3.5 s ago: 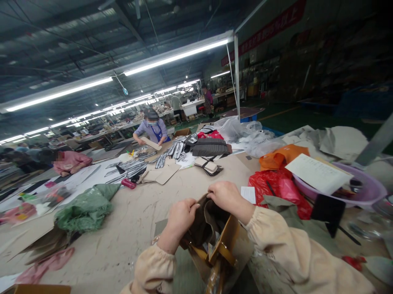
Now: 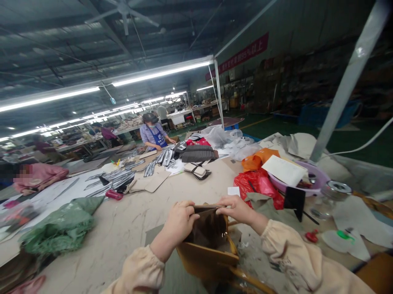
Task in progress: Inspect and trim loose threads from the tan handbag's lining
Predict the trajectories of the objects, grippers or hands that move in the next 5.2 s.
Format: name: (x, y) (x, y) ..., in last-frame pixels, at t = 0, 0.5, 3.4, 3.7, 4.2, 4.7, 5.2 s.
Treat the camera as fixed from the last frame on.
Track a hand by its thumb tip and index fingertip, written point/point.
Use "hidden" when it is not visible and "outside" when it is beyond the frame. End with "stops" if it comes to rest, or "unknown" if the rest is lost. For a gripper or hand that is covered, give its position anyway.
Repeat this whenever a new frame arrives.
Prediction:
tan handbag with olive lining: (208, 247) (207, 247) hidden (201, 247) (206, 251) (201, 234) (196, 242)

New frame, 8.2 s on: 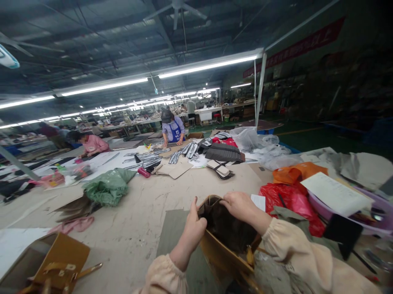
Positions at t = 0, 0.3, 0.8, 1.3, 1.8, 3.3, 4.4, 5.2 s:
tan handbag with olive lining: (228, 241) (227, 244) (232, 258) (229, 247) (228, 245) (227, 243) (227, 242) (226, 246)
left hand: (203, 223)/(196, 198) (190, 207)/(202, 194) (208, 220)/(218, 198) (216, 202)/(214, 201) (219, 200)/(215, 200) (208, 206)/(212, 196) (211, 200)/(209, 200) (204, 206)/(204, 200)
right hand: (221, 201)/(226, 205) (222, 201)/(228, 205) (229, 212)/(234, 216) (231, 219)/(239, 219) (232, 218)/(238, 216) (223, 203)/(228, 208) (217, 199)/(221, 202) (217, 200)/(222, 203)

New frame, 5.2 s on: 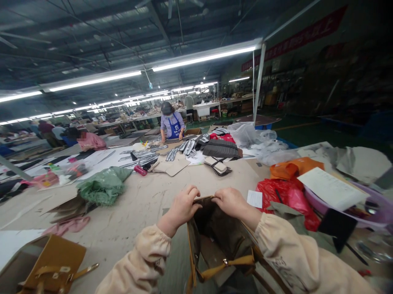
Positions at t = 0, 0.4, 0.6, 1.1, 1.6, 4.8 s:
tan handbag with olive lining: (221, 246) (221, 246) (222, 245) (220, 246) (217, 244) (226, 226)
left hand: (200, 205)/(200, 199) (199, 200)/(199, 202) (200, 200)/(200, 201) (200, 199)/(199, 202) (198, 197)/(200, 197) (200, 218)/(201, 216)
right hand: (213, 198)/(218, 202) (212, 198)/(217, 202) (213, 198)/(218, 202) (206, 202)/(207, 195) (207, 197)/(211, 201) (268, 229)/(258, 242)

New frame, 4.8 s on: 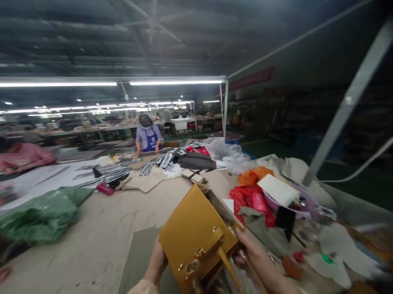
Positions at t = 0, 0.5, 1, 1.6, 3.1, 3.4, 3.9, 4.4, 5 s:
tan handbag with olive lining: (201, 237) (206, 231) (200, 235) (211, 254) (193, 257) (193, 255) (191, 254) (190, 254) (191, 251)
left hand: (177, 234)/(178, 233) (176, 219)/(176, 219) (203, 269)/(197, 247) (190, 280)/(176, 235) (163, 248)/(166, 239) (162, 245)/(165, 238) stops
right hand: (235, 230)/(228, 245) (224, 242)/(225, 227) (214, 263)/(219, 231) outside/(230, 250) (180, 231)/(186, 230) (177, 223)/(181, 224) (175, 220)/(179, 221) stops

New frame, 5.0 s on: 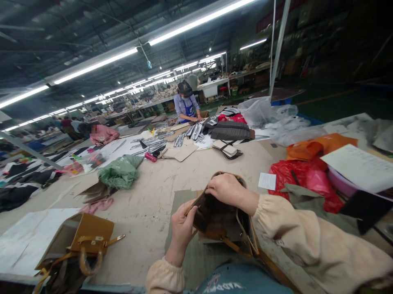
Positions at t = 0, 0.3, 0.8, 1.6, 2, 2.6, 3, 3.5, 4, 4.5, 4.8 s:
tan handbag with olive lining: (223, 219) (223, 220) (219, 213) (220, 212) (219, 212) (220, 211) (221, 212) (223, 212) (225, 211) (225, 214) (226, 214)
left hand: (195, 208)/(197, 203) (196, 209)/(198, 203) (197, 211)/(196, 204) (199, 196)/(198, 193) (197, 194)/(197, 198) (201, 193)/(200, 193) (199, 193)/(198, 195) (199, 194)/(197, 196) (199, 195)/(197, 197) (201, 194)/(200, 201) (202, 193)/(200, 201)
right hand: (207, 190)/(210, 190) (207, 190)/(209, 185) (205, 189)/(207, 186) (206, 188)/(207, 186) (206, 188)/(208, 187) (205, 187)/(208, 186) (210, 190)/(208, 179) (213, 187)/(218, 187) (212, 188)/(219, 186) (215, 183)/(219, 185) (213, 182)/(217, 183)

